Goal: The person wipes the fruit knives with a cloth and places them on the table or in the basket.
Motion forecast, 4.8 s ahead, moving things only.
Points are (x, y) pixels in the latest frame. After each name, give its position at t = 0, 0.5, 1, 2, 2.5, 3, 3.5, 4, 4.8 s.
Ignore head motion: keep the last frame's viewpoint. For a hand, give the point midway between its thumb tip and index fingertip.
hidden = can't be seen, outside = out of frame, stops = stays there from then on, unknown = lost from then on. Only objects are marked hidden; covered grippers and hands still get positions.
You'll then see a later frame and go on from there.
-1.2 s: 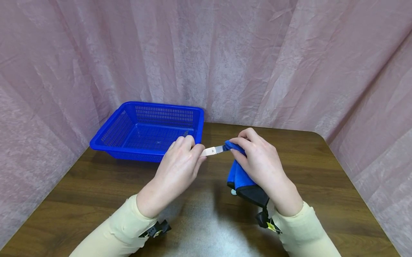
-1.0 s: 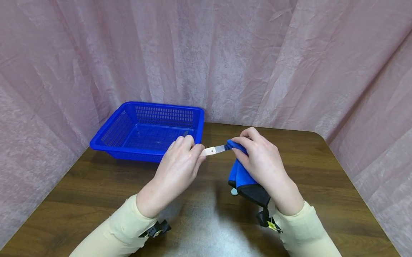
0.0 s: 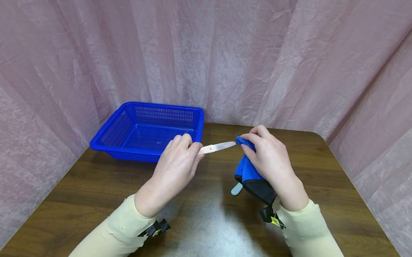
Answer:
pink-handled fruit knife: (208, 149) (208, 150) (208, 150) (208, 150) (208, 150) (207, 149) (207, 148) (207, 148) (193, 139)
blue and black cloth: (252, 173) (248, 174) (239, 179) (241, 180) (245, 178) (249, 175) (253, 173) stops
left hand: (199, 152) (199, 152) (200, 152) (200, 153) (200, 152) (199, 152) (198, 151) (198, 150) (184, 144)
right hand: (240, 141) (234, 143) (221, 150) (224, 149) (229, 146) (234, 143) (241, 141) stops

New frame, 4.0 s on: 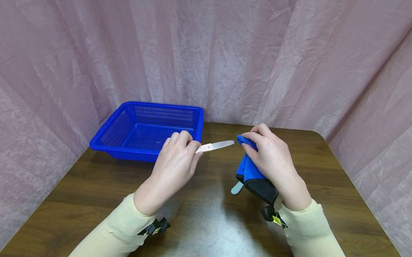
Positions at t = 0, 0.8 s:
pink-handled fruit knife: (207, 148) (192, 139)
left hand: (198, 150) (184, 144)

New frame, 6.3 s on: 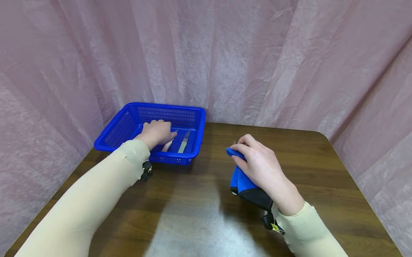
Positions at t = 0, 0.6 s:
blue and black cloth: (246, 181) (255, 183)
left hand: (171, 130) (180, 124)
right hand: (230, 152) (239, 153)

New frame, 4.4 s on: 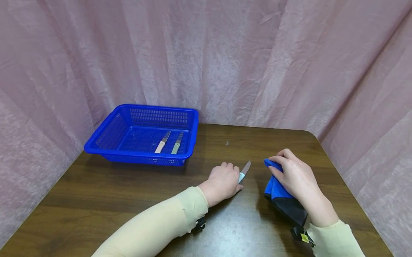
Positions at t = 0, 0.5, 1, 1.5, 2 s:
blue and black cloth: (281, 191) (281, 192) (280, 190) (272, 185) (266, 180)
mint-blue-handled fruit knife: (241, 177) (240, 175) (237, 170) (228, 163) (218, 155)
left hand: (235, 181) (231, 179) (226, 172) (216, 165) (208, 158)
right hand: (266, 163) (267, 163) (266, 161) (260, 156) (252, 150)

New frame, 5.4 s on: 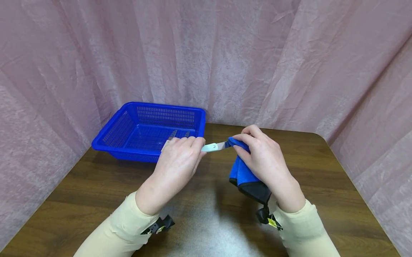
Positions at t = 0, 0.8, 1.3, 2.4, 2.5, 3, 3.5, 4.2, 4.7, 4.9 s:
blue and black cloth: (247, 175) (251, 172) (254, 171) (240, 179) (239, 179) (239, 180) (242, 179) (248, 174) (251, 172) (253, 172)
right hand: (231, 143) (238, 140) (242, 140) (223, 149) (222, 149) (220, 150) (225, 148) (233, 143) (238, 141) (240, 140)

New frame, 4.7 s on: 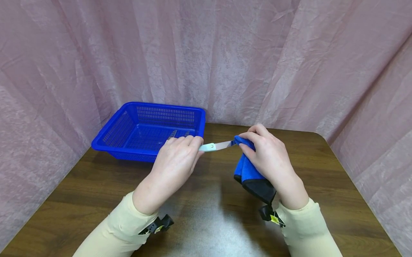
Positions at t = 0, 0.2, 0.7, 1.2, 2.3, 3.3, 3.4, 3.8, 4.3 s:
blue and black cloth: (251, 172) (252, 171) (248, 173) (240, 178) (247, 176) (254, 170) stops
right hand: (238, 140) (240, 140) (235, 140) (223, 147) (231, 145) (242, 140) (242, 139) (241, 139) (239, 139)

